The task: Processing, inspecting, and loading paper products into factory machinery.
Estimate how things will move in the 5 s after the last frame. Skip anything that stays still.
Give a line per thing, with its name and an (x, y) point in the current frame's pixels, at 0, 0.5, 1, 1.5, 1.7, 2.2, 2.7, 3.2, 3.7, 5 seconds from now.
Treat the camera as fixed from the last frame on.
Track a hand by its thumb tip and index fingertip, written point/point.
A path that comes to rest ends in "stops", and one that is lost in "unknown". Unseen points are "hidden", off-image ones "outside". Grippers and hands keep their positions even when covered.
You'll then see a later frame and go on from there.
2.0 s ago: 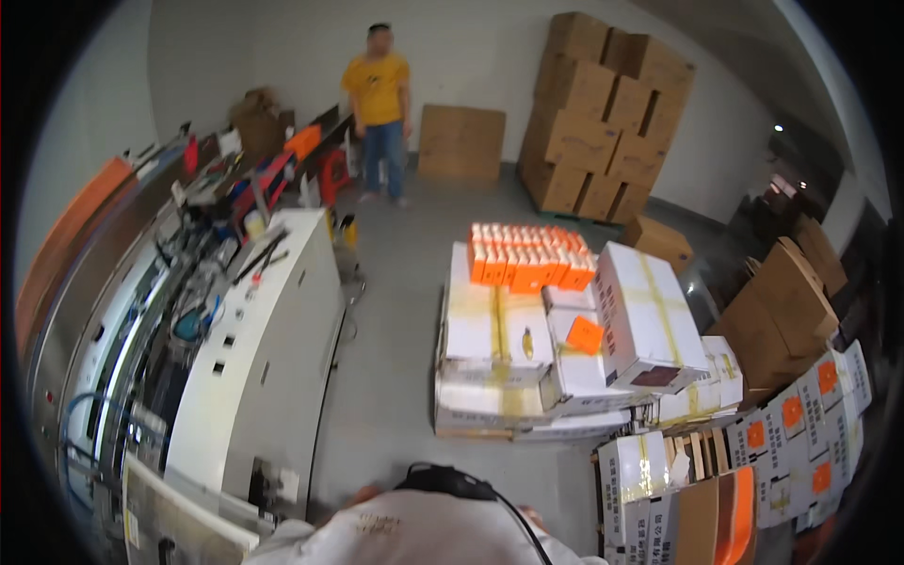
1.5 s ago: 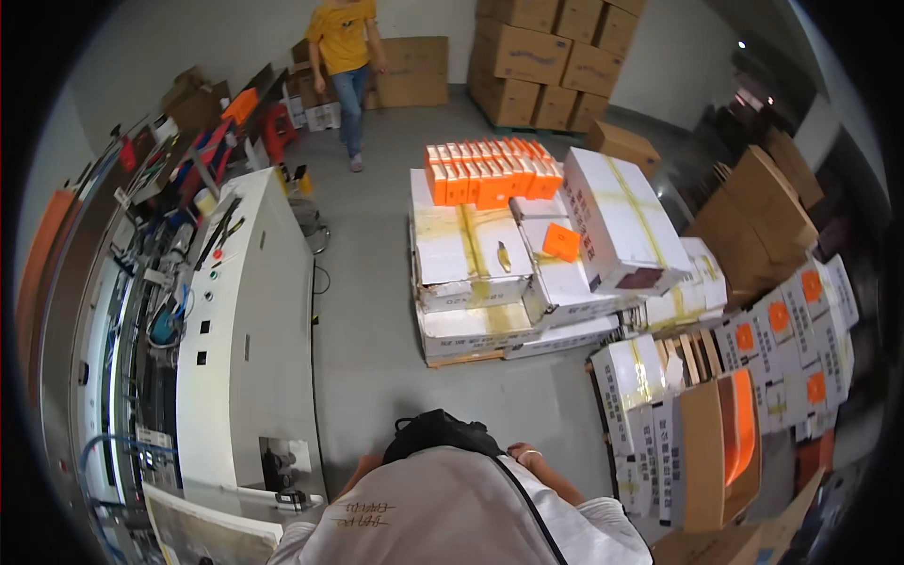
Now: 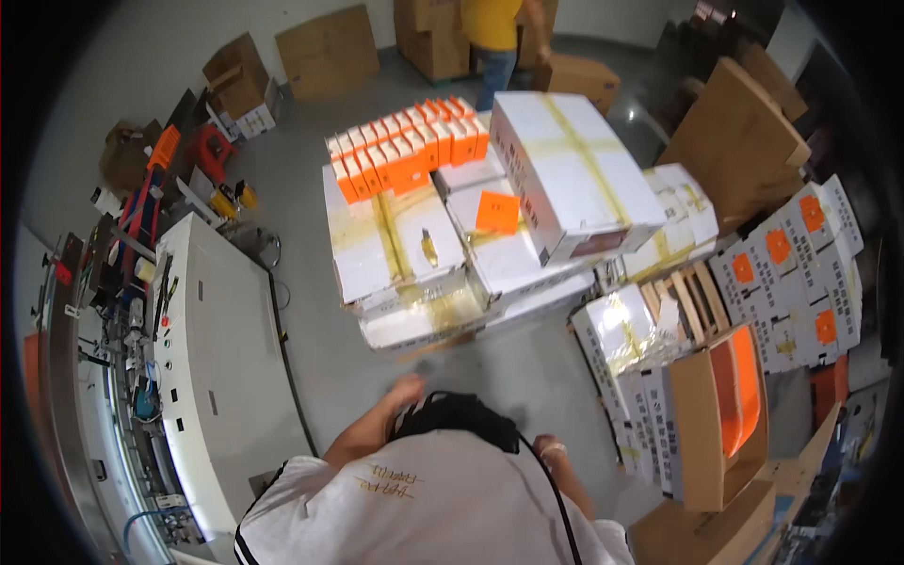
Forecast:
orange napkin box: (497, 213) (497, 213) (509, 207) (508, 226) (554, 239) (597, 467) (600, 542) (617, 500) (586, 459) (557, 452)
left hand: (417, 388)/(417, 393) (420, 348)/(421, 357) (392, 309)/(393, 312) (486, 226)/(493, 227) (536, 241)/(539, 224) (578, 440)/(617, 420) (599, 505)/(628, 467) (596, 486)/(608, 462) (580, 458)/(613, 411) (552, 458)/(580, 416)
right hand: (529, 441)/(531, 442) (495, 271)/(529, 250) (486, 224)/(526, 213) (544, 244)/(513, 232) (581, 288)/(572, 272) (583, 482)/(595, 468) (581, 552)/(605, 550) (605, 532)/(619, 522) (586, 480)/(614, 467) (577, 485)/(605, 466)

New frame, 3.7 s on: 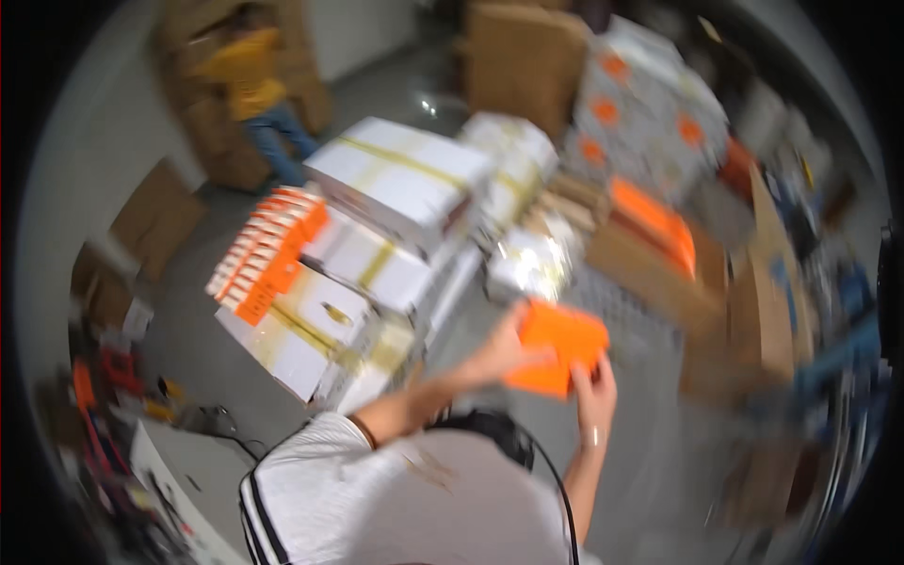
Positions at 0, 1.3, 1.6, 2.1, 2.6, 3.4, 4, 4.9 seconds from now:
orange napkin box: (557, 349) (534, 364) (545, 377) (560, 399) (626, 461) (747, 485) (762, 540) hidden
left hand: (554, 354)/(547, 307) (536, 372)/(528, 330) (547, 378)/(538, 340) (566, 390)/(559, 364) (634, 425)/(635, 431) (749, 464)/(738, 468) (761, 521)/(748, 538) outside
right hand: (578, 368)/(591, 344) (578, 379)/(584, 350) (592, 372)/(594, 357) (604, 392)/(604, 379) (653, 479)/(658, 465) (717, 513)/(719, 512) outside outside

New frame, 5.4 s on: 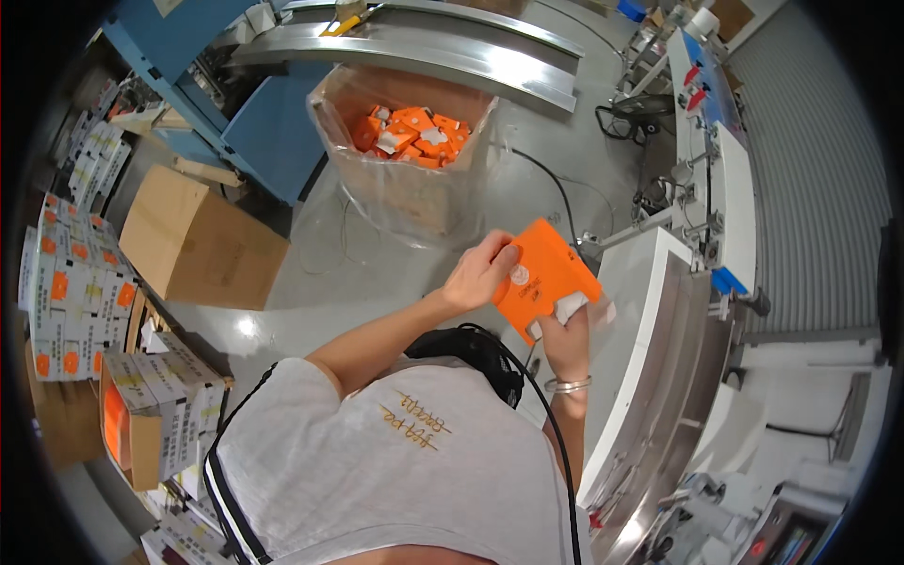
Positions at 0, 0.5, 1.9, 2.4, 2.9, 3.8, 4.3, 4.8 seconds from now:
orange napkin box: (545, 280) (548, 186) (506, 153) (455, 171) (414, 186) hidden hidden hidden
stack of white napkins: hidden hidden (550, 148) (554, 160) (585, 164) (590, 135) (643, 127) (624, 94)
crumpled white napkin: hidden hidden hidden hidden hidden (601, 145) (652, 133) (677, 162)
left hand: (512, 248)/(514, 245) (516, 167)/(510, 179) (468, 148)/(472, 160) (414, 165)/(435, 175) (398, 180)/(398, 189) (582, 122)/(588, 128) (630, 118)/(637, 123) (620, 84)/(615, 86)
right hand: (538, 305)/(544, 291) (569, 198)/(561, 190) (557, 153)/(539, 144) (565, 150)/(552, 143) (598, 166)/(594, 155) (623, 156)/(635, 150) (670, 158)/(677, 156) (692, 147)/(688, 151)

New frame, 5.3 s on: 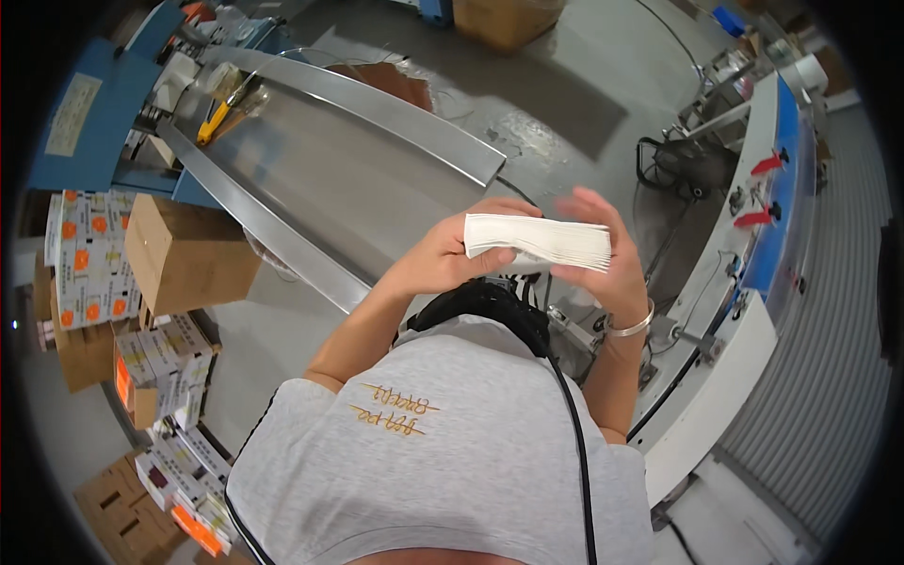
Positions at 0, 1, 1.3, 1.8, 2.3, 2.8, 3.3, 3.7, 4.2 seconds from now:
stack of white napkins: (537, 240) (700, 94) (687, 62) (618, 5) outside outside outside outside outside
crumpled white napkin: (642, 320) (710, 154) (704, 125) (661, 36) outside outside hidden hidden hidden
left hand: (515, 254)/(534, 217) (676, 86)/(703, 71) (676, 58)/(694, 51) outside outside outside outside outside outside
right hand: (561, 255)/(584, 203) (703, 110)/(699, 103) (694, 79)/(687, 75) (637, 3)/(623, 3) outside outside outside outside outside

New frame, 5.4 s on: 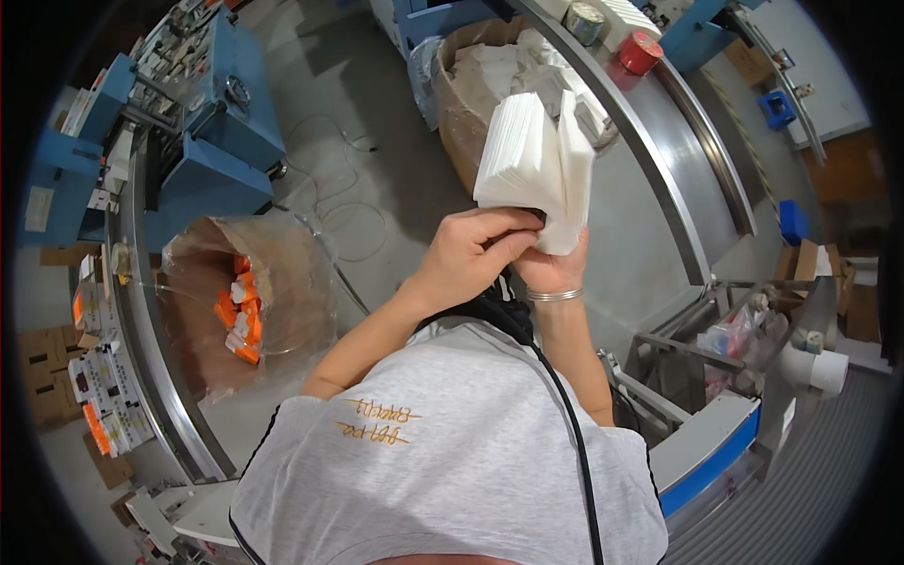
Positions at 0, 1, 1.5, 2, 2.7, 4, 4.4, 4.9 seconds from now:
stack of white napkins: (535, 167) (553, 216) (578, 287) (684, 329) (724, 356) (776, 388) (791, 360) (784, 359)
left hand: (527, 239)/(531, 229) (509, 249)/(535, 235) (559, 212)/(588, 239) (674, 310)/(679, 296) (731, 338)/(729, 353) (779, 382)/(775, 382) (795, 350)/(791, 362) (789, 355)/(783, 359)
right hand: (573, 186)/(543, 169) (584, 223)/(547, 206) (604, 284)/(587, 260) (700, 344)/(710, 325) (755, 409)/(743, 377) (778, 409)/(772, 408) (783, 392)/(780, 391) (773, 428)/(764, 436)

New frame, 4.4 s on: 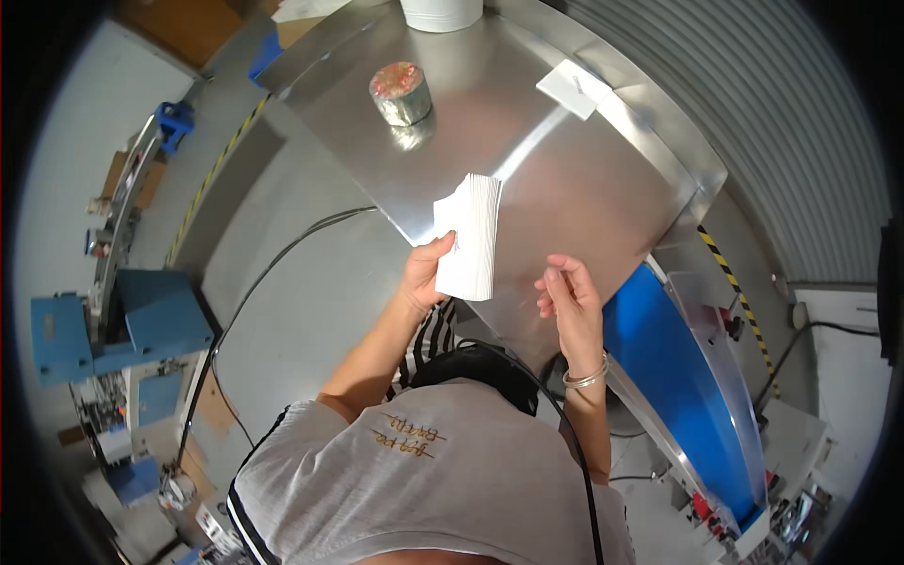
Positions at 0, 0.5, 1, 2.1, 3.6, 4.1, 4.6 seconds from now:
stack of white napkins: (468, 236) (464, 183) (466, 188) (491, 206) (559, 325) (544, 330) (565, 351)
flat white printed napkin: (572, 89) (572, 89) (573, 86) (573, 180) (559, 349) hidden hidden
left hand: (443, 236)/(471, 226) (451, 173)/(462, 168) (454, 178)/(465, 174) (470, 188)/(489, 183) (515, 277)/(554, 278) (523, 312)/(548, 294) (553, 329)/(566, 315)
right hand: (550, 272)/(547, 262) (593, 108)/(610, 122) (591, 110)/(611, 111) (623, 206)/(619, 198) (596, 342)/(604, 329) (611, 352)/(623, 340) (632, 375)/(600, 343)

